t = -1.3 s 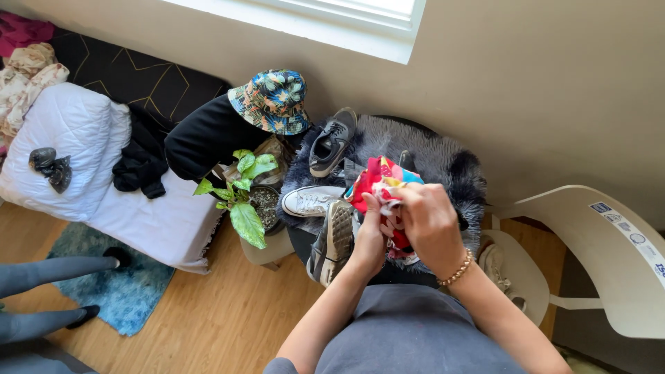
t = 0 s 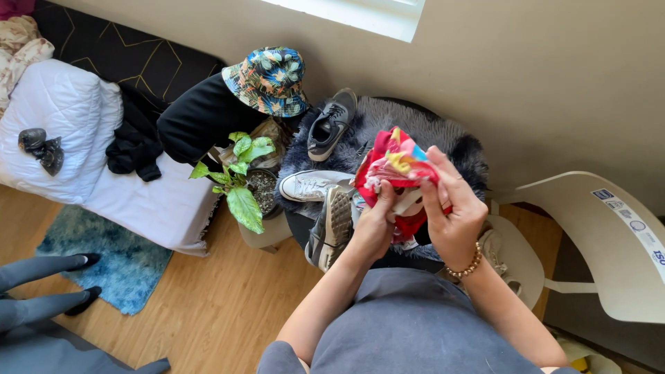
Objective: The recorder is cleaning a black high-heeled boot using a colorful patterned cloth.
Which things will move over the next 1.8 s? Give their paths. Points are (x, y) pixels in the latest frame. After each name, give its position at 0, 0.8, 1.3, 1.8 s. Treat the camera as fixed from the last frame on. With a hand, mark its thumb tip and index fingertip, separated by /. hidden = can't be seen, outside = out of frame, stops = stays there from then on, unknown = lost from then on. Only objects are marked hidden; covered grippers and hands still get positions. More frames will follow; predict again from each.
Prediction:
colorful patterned cloth: (399, 171) (401, 184) (438, 175) (424, 186)
black high-heeled boot: hidden (359, 177) (378, 174) (346, 136)
left hand: (386, 176)/(401, 185) (361, 177)/(384, 170) (383, 181)/(375, 148) (338, 153)/(333, 123)
right hand: (418, 184)/(421, 167) (409, 198)/(441, 159) (437, 202)/(458, 183) (421, 198)/(414, 183)

